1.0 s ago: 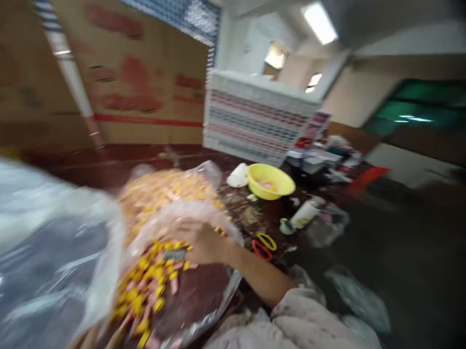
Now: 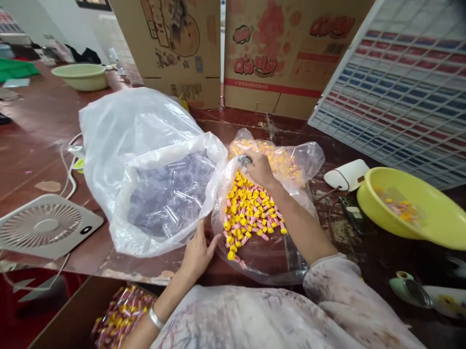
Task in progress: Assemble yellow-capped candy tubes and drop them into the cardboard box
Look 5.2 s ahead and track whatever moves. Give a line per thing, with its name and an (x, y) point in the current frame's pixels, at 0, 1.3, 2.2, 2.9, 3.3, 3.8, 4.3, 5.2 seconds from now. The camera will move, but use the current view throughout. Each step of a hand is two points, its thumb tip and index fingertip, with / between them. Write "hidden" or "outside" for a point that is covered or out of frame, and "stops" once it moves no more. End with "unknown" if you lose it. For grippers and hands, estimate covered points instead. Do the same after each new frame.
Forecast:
clear bag of yellow and pink candies: (267, 199) (260, 192) hidden (267, 193) (266, 192) (262, 192) stops
left hand: (218, 235)/(206, 215) (208, 240)/(210, 242) (209, 238)/(207, 244) (209, 240)/(208, 220) (207, 242)/(208, 238) (183, 238)/(186, 233) (164, 210)/(165, 201) (215, 243)/(218, 239)
right hand: (245, 162)/(237, 163) (251, 107)/(250, 114) unknown

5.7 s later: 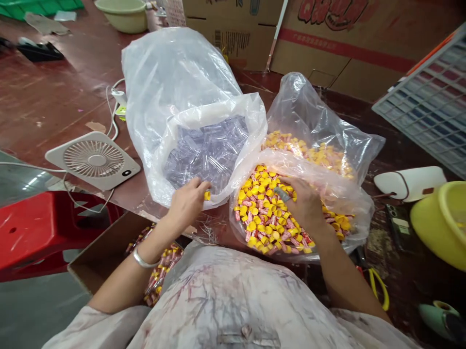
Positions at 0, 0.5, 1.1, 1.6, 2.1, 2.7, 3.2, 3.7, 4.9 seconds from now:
yellow-capped candy tube: (207, 195) (197, 196) (225, 209) (224, 169) (222, 191) (184, 220) hidden hidden hidden
yellow-capped candy tube: hidden hidden (241, 205) (237, 198) (234, 192) (195, 220) hidden hidden hidden
yellow-capped candy tube: hidden hidden hidden hidden (260, 180) (206, 225) hidden hidden hidden
yellow-capped candy tube: hidden hidden hidden hidden hidden hidden hidden (255, 189) (226, 178)
left hand: (204, 197)/(211, 196) (209, 196)/(211, 193) (247, 213)/(243, 214) (215, 164)/(221, 167) (244, 204)/(241, 201) (201, 235)/(202, 228) unknown
right hand: (276, 194)/(272, 181) (268, 188)/(264, 188) (241, 215)/(236, 196) (282, 189)/(271, 185) (265, 187)/(265, 175) (243, 220)/(236, 199) (282, 195)/(273, 195) (262, 190)/(261, 185) (280, 188)/(273, 187)

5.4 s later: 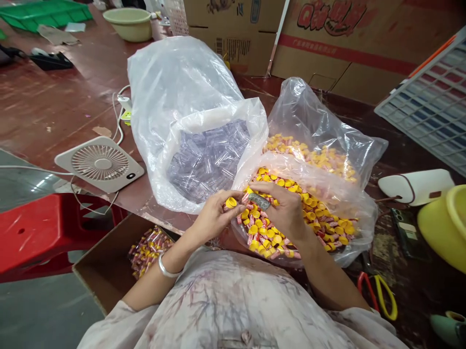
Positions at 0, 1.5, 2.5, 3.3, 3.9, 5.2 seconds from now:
yellow-capped candy tube: (231, 203) (217, 204) hidden hidden hidden hidden
yellow-capped candy tube: (246, 196) (229, 200) hidden hidden hidden hidden
yellow-capped candy tube: hidden hidden hidden (251, 187) (240, 205) (225, 204)
left hand: (245, 206)/(245, 200) (240, 209)/(238, 210) (170, 245)/(162, 249) (227, 200)/(219, 195) (247, 217)/(246, 209) (244, 208)/(244, 206)
right hand: (255, 199)/(249, 190) (241, 209)/(236, 197) (270, 197)/(265, 197) (259, 192)/(257, 182) (241, 215)/(235, 195) (249, 200)/(244, 190)

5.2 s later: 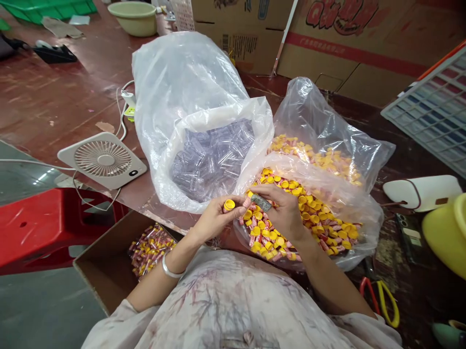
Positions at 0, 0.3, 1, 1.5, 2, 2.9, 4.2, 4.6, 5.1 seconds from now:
yellow-capped candy tube: (229, 205) (234, 200) (233, 170) (222, 198) (227, 208) hidden hidden hidden hidden
yellow-capped candy tube: (248, 200) (248, 198) (238, 198) (232, 198) (238, 207) hidden hidden hidden hidden
yellow-capped candy tube: hidden hidden hidden (258, 198) (249, 206) hidden hidden hidden hidden
left hand: (249, 210)/(249, 207) (254, 206)/(252, 207) (227, 168)/(232, 171) (239, 209)/(240, 202) (250, 218)/(239, 218) (177, 247)/(167, 251) (230, 217)/(227, 210) (238, 223)/(239, 216) (252, 225)/(256, 216)
right hand: (254, 201)/(250, 191) (247, 211)/(244, 190) (283, 207)/(274, 206) (270, 198)/(262, 196) (248, 218)/(245, 197) (285, 200)/(283, 200) outside (279, 212)/(272, 215) (262, 216)/(260, 213)

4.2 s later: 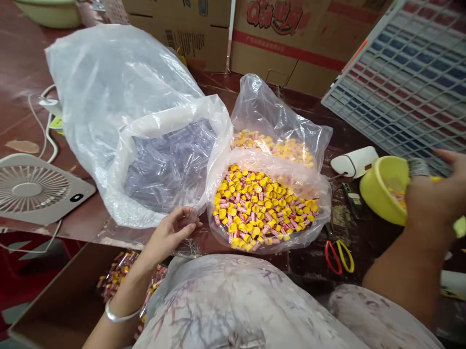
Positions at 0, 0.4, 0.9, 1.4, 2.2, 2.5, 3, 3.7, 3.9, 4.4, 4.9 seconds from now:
yellow-capped candy tube: hidden hidden (226, 217) (223, 219) (188, 215) (177, 214) (196, 210) (208, 230) (208, 233) (187, 202) (175, 214)
yellow-capped candy tube: hidden hidden hidden hidden hidden hidden (224, 204) (220, 224) (218, 225) (194, 199) (189, 208)
left hand: (201, 222)/(198, 216) (210, 226)/(212, 218) (224, 224)/(228, 214) (221, 224)/(224, 214) (160, 207)/(169, 206) (175, 212)/(183, 210) (207, 219)/(213, 207) (219, 229)/(224, 220) (209, 229)/(220, 218) (188, 200)/(197, 198) (202, 218)/(202, 206)
right hand: (407, 162)/(426, 143) (250, 204)/(245, 208) (232, 213)/(230, 211) (226, 216)/(233, 216) (248, 214)/(236, 215) (240, 207)/(236, 203) (227, 206)/(228, 199) (221, 224)/(231, 222) (220, 224)/(228, 224) (240, 221)/(232, 224) (236, 210)/(232, 206)

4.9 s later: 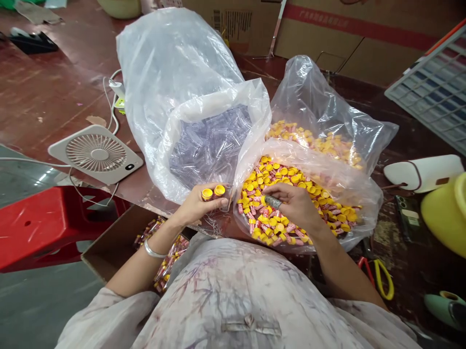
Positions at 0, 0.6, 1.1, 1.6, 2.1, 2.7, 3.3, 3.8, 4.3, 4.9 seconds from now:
yellow-capped candy tube: (207, 194) (213, 201) (117, 227) hidden hidden hidden hidden hidden hidden hidden
yellow-capped candy tube: (219, 191) (218, 192) (126, 218) hidden hidden hidden hidden hidden hidden hidden
yellow-capped candy tube: (258, 199) (238, 197) (146, 229) hidden hidden hidden hidden hidden hidden hidden
yellow-capped candy tube: hidden hidden hidden hidden hidden (244, 189) (230, 189) (209, 161) (229, 201) (235, 194)
left hand: (231, 202)/(231, 191) (238, 194)/(235, 191) (150, 227)/(147, 223) (146, 234)/(144, 233) (199, 178)/(202, 179) (245, 200)/(246, 196) (236, 194)/(237, 189) (210, 162)/(207, 155) (243, 206)/(247, 199) (254, 199)/(252, 201)
right hand: (264, 202)/(260, 197) (250, 203)/(251, 205) (267, 232)/(250, 230) (269, 204)/(253, 203) (269, 187)/(264, 184) (247, 197)/(243, 180) (250, 207)/(244, 183) (270, 194)/(262, 190) (261, 189)/(252, 183) (253, 203)/(242, 184)

